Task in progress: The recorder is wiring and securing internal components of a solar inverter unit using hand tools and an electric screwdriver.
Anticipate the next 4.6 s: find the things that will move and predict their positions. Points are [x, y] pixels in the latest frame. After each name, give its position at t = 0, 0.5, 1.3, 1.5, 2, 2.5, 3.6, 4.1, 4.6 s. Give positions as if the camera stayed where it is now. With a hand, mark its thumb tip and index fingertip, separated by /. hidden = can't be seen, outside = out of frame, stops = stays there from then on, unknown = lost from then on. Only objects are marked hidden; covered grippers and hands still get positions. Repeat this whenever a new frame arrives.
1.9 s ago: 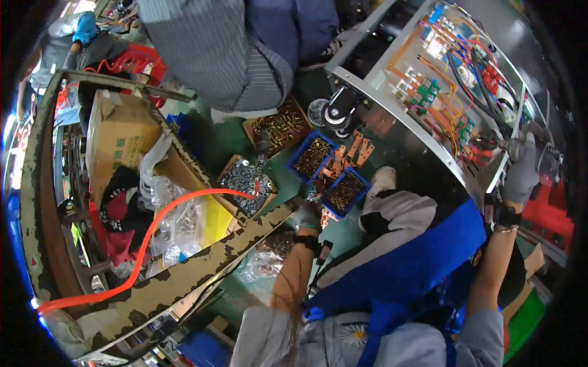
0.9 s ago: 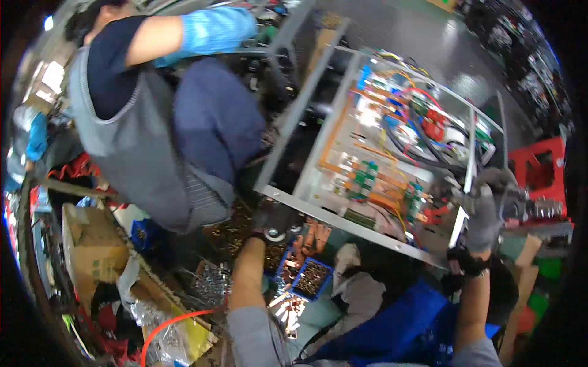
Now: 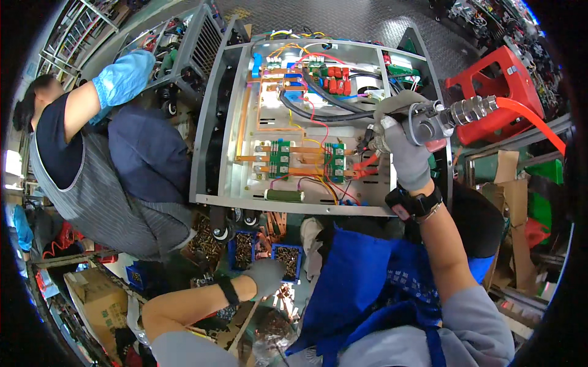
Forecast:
silver pneumatic screwdriver with orange hose: [423, 126] [424, 132] [428, 133] [427, 130] [428, 131] [423, 134] [403, 118] stops
left hand: [275, 279]/[279, 272] [354, 142]/[355, 138] [345, 150]/[347, 148] [346, 148]/[349, 146] [344, 151]/[342, 148] [345, 151]/[347, 146] [394, 114]/[407, 106] [387, 101]/[402, 98] [382, 83]/[384, 77]
right hand: [385, 120]/[393, 101] [387, 131]/[393, 111] [386, 131]/[393, 106] [385, 128]/[392, 103] [388, 132]/[389, 108] [384, 129]/[384, 110] [359, 120]/[364, 112] [358, 122]/[364, 114] [362, 123]/[368, 111]

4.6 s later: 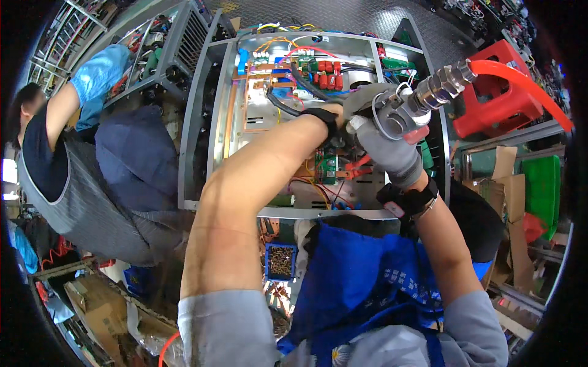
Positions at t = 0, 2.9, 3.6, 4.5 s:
silver pneumatic screwdriver with orange hose: [398, 114] [506, 228] [493, 240] [508, 249]
left hand: [374, 77]/[376, 70] [391, 125]/[412, 128] [403, 168]/[416, 170] [354, 159]/[347, 153]
right hand: [353, 123]/[359, 110] [527, 231]/[545, 187] [515, 258]/[530, 225] [526, 270]/[530, 250]

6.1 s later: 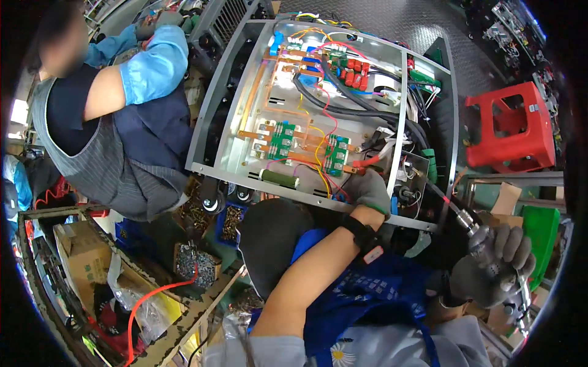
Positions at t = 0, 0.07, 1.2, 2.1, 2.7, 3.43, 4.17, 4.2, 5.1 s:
silver pneumatic screwdriver with orange hose: [490, 257] [488, 253] [440, 178] [500, 261] [456, 213] [428, 182] [427, 148] [425, 148] [426, 164]
left hand: [373, 177]/[370, 179] [371, 173]/[370, 178] [379, 178]/[376, 175] [358, 166]/[352, 157] [364, 162]/[362, 150] [386, 151]/[388, 138] [367, 181]/[369, 170] [365, 173]/[368, 162] [395, 151]/[388, 148]
right hand: [506, 281]/[515, 271] [505, 274]/[514, 262] [417, 155]/[418, 138] [502, 268]/[530, 230] [429, 188]/[438, 169] [395, 167]/[401, 147] [394, 141]/[398, 129] [392, 141]/[396, 129] [394, 156]/[394, 144]

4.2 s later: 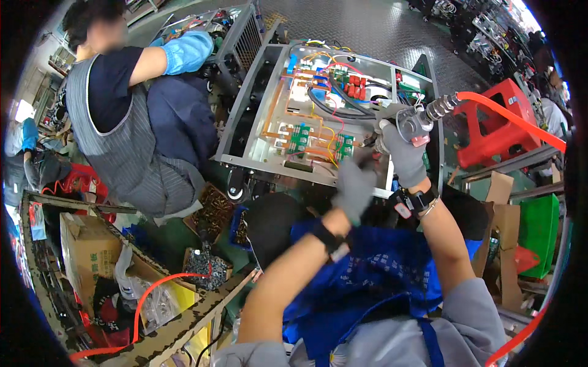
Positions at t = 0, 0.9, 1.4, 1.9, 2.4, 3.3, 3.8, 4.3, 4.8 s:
silver pneumatic screwdriver with orange hose: [410, 126] [413, 139] [421, 142] [429, 151] [417, 146] [418, 156] [412, 168] [409, 155] [413, 157]
left hand: [367, 162]/[369, 154] [391, 150]/[385, 149] [387, 156]/[383, 157] [389, 157]/[387, 159] [387, 149]/[383, 151] [394, 156]/[394, 160] [406, 156]/[406, 160] stops
right hand: [385, 124]/[387, 115] [388, 136]/[387, 128] [392, 138]/[396, 125] [402, 142]/[401, 131] [386, 140]/[388, 129] [384, 154]/[385, 141] [382, 155]/[383, 146] [383, 147]/[382, 136] [383, 149]/[384, 138]

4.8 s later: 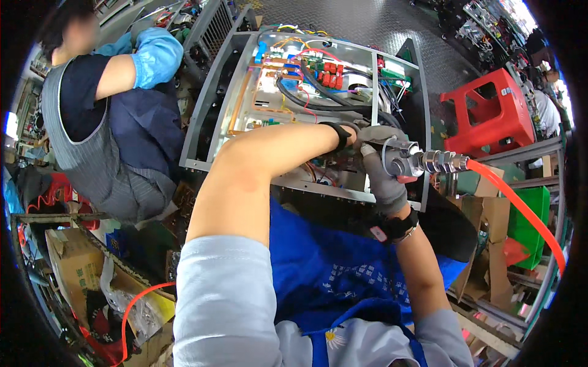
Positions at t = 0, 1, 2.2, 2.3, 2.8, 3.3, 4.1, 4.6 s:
silver pneumatic screwdriver with orange hose: [398, 159] [393, 144] [392, 115] [395, 124] [399, 137] [373, 139] [366, 142] [378, 137]
left hand: [390, 147]/[391, 152] [388, 146]/[393, 145] [387, 139]/[390, 143] [389, 139]/[391, 143] [392, 135]/[394, 140] [395, 131]/[396, 138] [382, 127]/[383, 136] [387, 120]/[388, 131]
right hand: [362, 149]/[364, 137] [363, 138]/[360, 127] [361, 117]/[363, 108] [361, 122]/[364, 112] [364, 131]/[365, 123] [337, 150]/[336, 136] [331, 144]/[331, 133] [341, 147]/[338, 133]

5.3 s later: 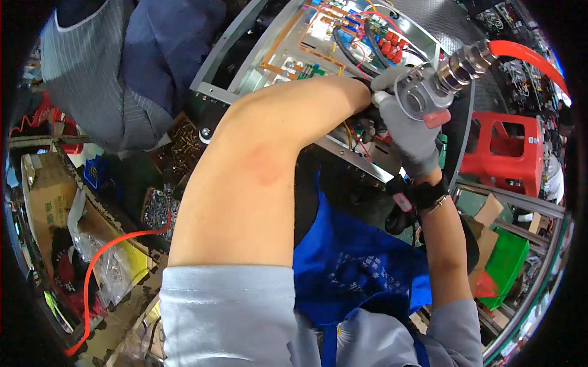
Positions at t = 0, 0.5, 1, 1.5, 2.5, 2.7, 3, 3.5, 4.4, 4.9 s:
silver pneumatic screwdriver with orange hose: [418, 95] [442, 117] [446, 112] [451, 121] [458, 134] [455, 130] [451, 127] [459, 127] [450, 123] [450, 127]
left hand: [388, 60]/[409, 55] [418, 107]/[418, 113] [393, 105]/[387, 107] [232, 207]/[226, 203] [216, 123]/[216, 120] [208, 132]/[208, 128] [221, 170]/[222, 165] [351, 111]/[356, 112] [354, 136]/[355, 124] [355, 146]/[348, 133]
right hand: [381, 96]/[386, 85] [405, 111]/[405, 94] [411, 105]/[410, 89] [425, 108]/[424, 90] [422, 120]/[427, 98] [421, 118]/[424, 95] [418, 116]/[420, 98] [422, 115]/[424, 94] [410, 115]/[425, 97] [422, 115]/[427, 104]

